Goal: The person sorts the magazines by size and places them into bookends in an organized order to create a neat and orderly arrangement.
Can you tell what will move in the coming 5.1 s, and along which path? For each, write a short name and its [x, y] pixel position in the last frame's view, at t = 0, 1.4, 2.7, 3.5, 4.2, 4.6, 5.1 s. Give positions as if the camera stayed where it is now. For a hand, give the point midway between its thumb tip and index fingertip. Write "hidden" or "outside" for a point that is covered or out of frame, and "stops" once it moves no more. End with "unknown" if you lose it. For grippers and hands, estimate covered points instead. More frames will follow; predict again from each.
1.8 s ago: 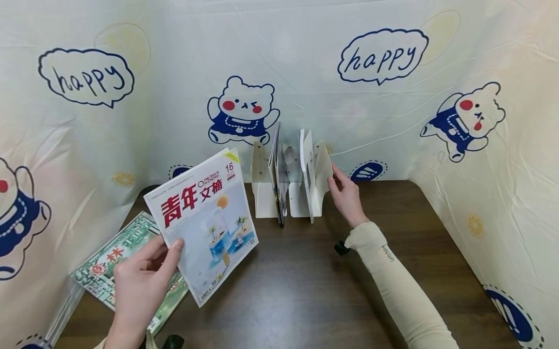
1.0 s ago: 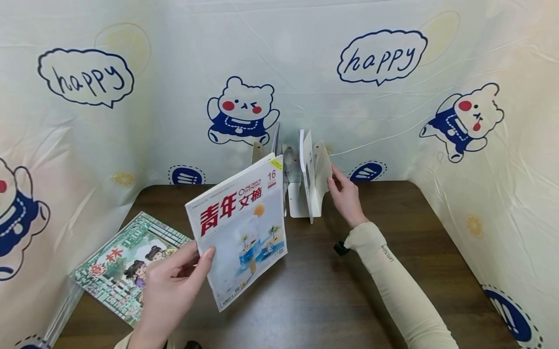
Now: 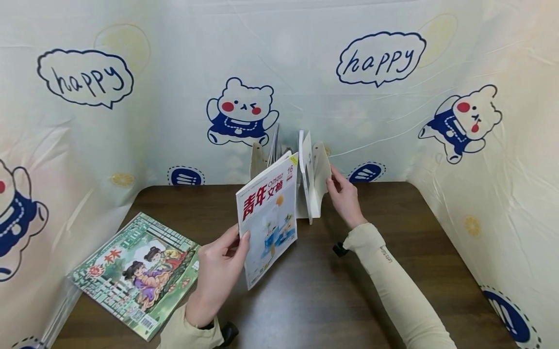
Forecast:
white and light blue magazine with red title: [270, 217] [284, 183] [292, 167] [293, 170] [290, 170] stops
left hand: [243, 229] [268, 202] [279, 187] [281, 189] [286, 197] [279, 213] [277, 218]

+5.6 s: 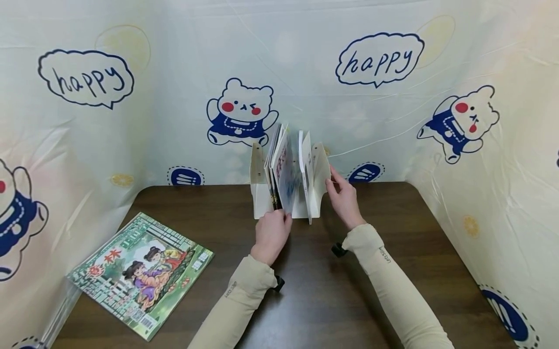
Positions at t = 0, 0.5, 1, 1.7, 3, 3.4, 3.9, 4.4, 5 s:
left hand: [279, 221] [272, 226] [258, 225] [230, 227] [168, 234] [146, 242] [116, 254] [99, 270] [81, 290]

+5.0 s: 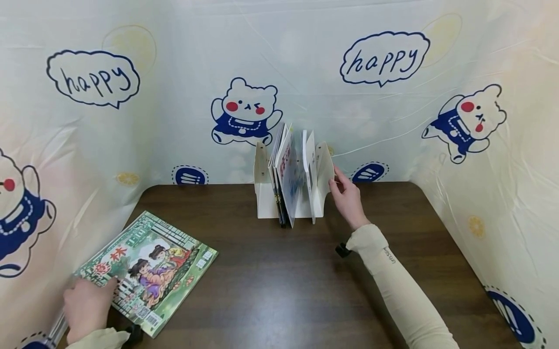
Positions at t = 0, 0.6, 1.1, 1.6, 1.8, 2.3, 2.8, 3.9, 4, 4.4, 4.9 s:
green illustrated magazine: [147, 270] [147, 270] [146, 271] [146, 271] [146, 269] [149, 264] [151, 258] [157, 221] [160, 219] [168, 218] [183, 217]
left hand: [87, 288] [89, 291] [94, 291] [99, 285] [107, 275] [112, 264] [119, 263] [135, 242] [138, 241] [146, 243] [162, 242]

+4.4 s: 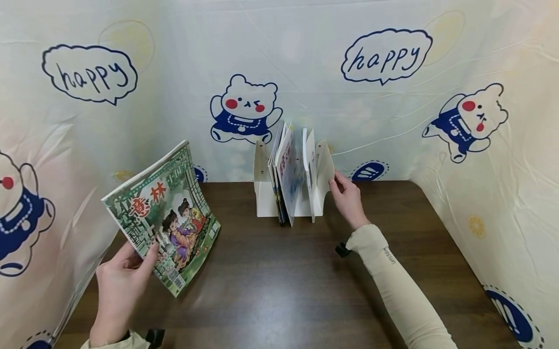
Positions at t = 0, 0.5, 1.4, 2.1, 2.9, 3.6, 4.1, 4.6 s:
green illustrated magazine: [167, 218] [182, 216] [216, 214] [244, 206] [255, 189] [256, 186] [257, 180] [255, 174]
left hand: [145, 242] [161, 241] [193, 241] [223, 232] [241, 210] [242, 202] [244, 196] [244, 191]

